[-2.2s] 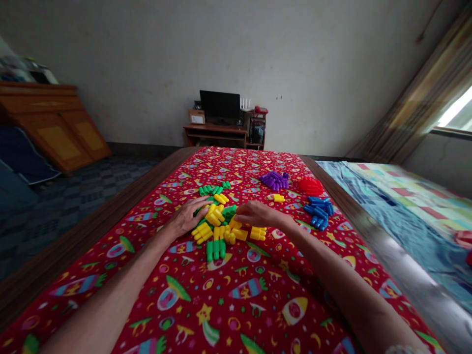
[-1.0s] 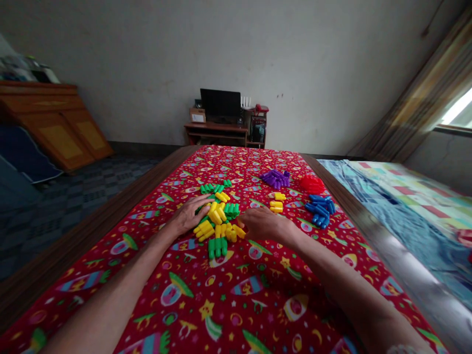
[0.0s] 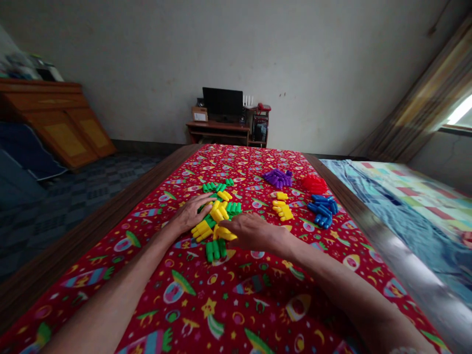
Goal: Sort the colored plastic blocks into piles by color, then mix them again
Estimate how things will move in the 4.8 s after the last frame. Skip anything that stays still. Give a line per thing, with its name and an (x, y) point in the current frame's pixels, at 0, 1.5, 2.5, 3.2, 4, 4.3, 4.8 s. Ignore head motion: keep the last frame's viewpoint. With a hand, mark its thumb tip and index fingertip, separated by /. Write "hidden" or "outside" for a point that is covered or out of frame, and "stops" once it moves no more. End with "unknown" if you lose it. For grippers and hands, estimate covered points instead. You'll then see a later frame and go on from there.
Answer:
yellow plastic block: (219, 211) (219, 211) (219, 211) (255, 184) hidden hidden hidden
yellow plastic block: hidden hidden hidden (225, 207) (222, 207) (227, 196) (268, 195)
right hand: (231, 241)/(222, 230) (282, 198)/(278, 192) (275, 208)/(279, 206) (254, 189)/(251, 180) (227, 211)/(224, 207) (233, 199)/(236, 203) (269, 197)/(269, 197)

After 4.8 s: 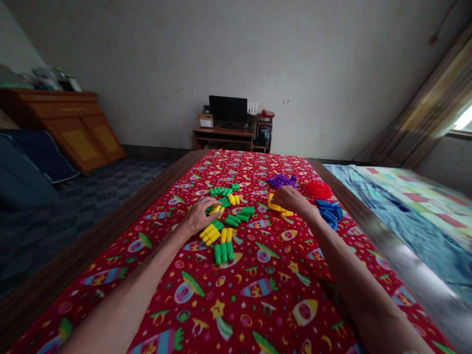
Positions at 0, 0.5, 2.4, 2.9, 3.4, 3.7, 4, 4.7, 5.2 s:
yellow plastic block: (217, 209) (227, 201) hidden hidden hidden hidden hidden hidden hidden
yellow plastic block: (234, 200) (234, 200) (236, 200) (254, 195) (297, 198) hidden hidden hidden hidden
yellow plastic block: (226, 235) (226, 235) (226, 235) (226, 235) (226, 235) (232, 232) (241, 219) hidden hidden
green plastic block: (247, 211) (247, 211) (247, 211) (247, 211) (247, 211) (247, 211) (247, 211) (246, 205) (246, 200)
left hand: (220, 211)/(220, 207) (231, 208)/(228, 191) (232, 204)/(237, 197) (254, 198)/(249, 198) (233, 221)/(231, 220) (231, 236)/(231, 235) (246, 222)/(247, 212) (262, 236)/(266, 222) (238, 216)/(247, 207)
right hand: (274, 201)/(274, 202) (252, 198)/(250, 200) (298, 194)/(299, 202) (282, 186)/(280, 192) (296, 200)/(294, 199) (300, 207)/(296, 206) (298, 200)/(297, 199) (287, 192)/(280, 190) (266, 197)/(265, 204)

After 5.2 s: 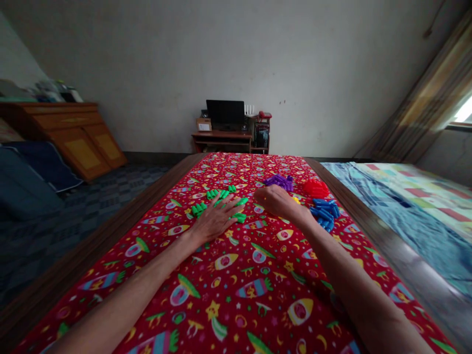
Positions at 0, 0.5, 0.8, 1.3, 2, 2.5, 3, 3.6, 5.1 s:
left hand: (234, 218)/(243, 208) (221, 183)/(226, 184) (234, 195)/(237, 201) (233, 229)/(245, 222) (232, 234)/(246, 229) (232, 234)/(244, 232) (231, 234)/(244, 233) (232, 234)/(244, 233) (220, 221)/(233, 215)
right hand: (261, 198)/(261, 205) (228, 224)/(230, 205) (274, 186)/(269, 179) (316, 201)/(313, 203) (314, 224)/(306, 204) (312, 213)/(309, 206) (314, 221)/(308, 205) (341, 201)/(336, 195) (259, 220)/(254, 218)

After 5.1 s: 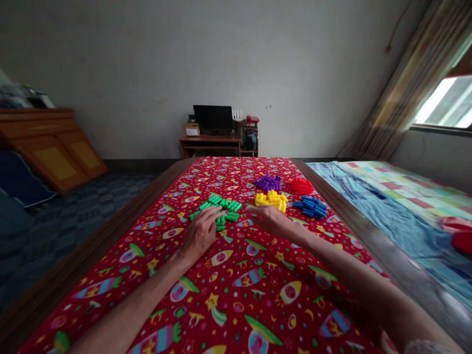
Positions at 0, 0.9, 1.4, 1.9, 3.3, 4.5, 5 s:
green plastic block: (221, 223) (227, 227) (310, 235) (310, 235) hidden hidden hidden
green plastic block: hidden (197, 219) (197, 219) (197, 219) (197, 219) (252, 233) (294, 225)
left hand: (214, 221)/(226, 215) (224, 228)/(230, 219) (229, 230)/(232, 221) (218, 233)/(218, 232) (229, 227)/(231, 215) (243, 233)/(244, 229) (208, 213)/(210, 206)
right hand: (251, 217)/(246, 216) (299, 218)/(299, 226) (252, 229)/(251, 229) (292, 214)/(296, 223) (268, 221)/(262, 217) (263, 234)/(260, 234) (305, 224)/(302, 225)

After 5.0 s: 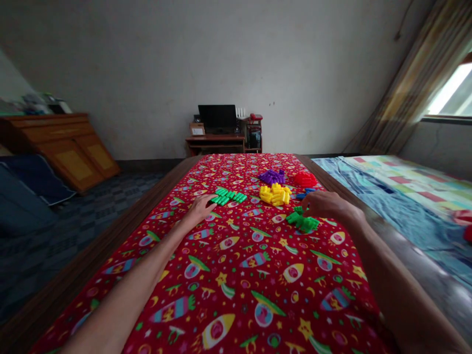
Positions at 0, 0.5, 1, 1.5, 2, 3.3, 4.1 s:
green plastic block: (240, 198) (240, 198) (240, 198) (240, 198) (240, 198) (281, 228) hidden
left hand: (215, 204)/(217, 198) (249, 207)/(247, 201) (227, 208)/(230, 205) (249, 211)/(244, 204) (236, 205)/(238, 202) (287, 222)/(288, 207) (234, 200)/(232, 194)
right hand: (307, 212)/(304, 214) (257, 216)/(249, 209) (292, 212)/(283, 210) (261, 215)/(255, 212) (309, 207)/(307, 212) (287, 185)/(290, 194) (285, 191)/(287, 201)

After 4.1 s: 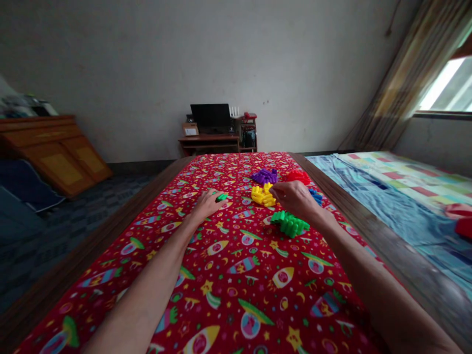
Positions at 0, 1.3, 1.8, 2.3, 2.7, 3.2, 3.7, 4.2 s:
green plastic block: (220, 198) (238, 223) (284, 206) hidden hidden hidden hidden hidden
left hand: (225, 202)/(223, 196) (242, 230)/(246, 214) (287, 206)/(288, 200) (289, 212)/(294, 206) (288, 211)/(294, 205) (256, 202)/(262, 196) (147, 205)/(151, 202) (133, 211)/(128, 208)
right hand: (274, 192)/(277, 202) (310, 216)/(314, 228) (316, 213)/(309, 216) (308, 211)/(302, 216) (305, 214)/(299, 207) (339, 187)/(324, 191) (342, 183)/(331, 187) (341, 183)/(329, 189)

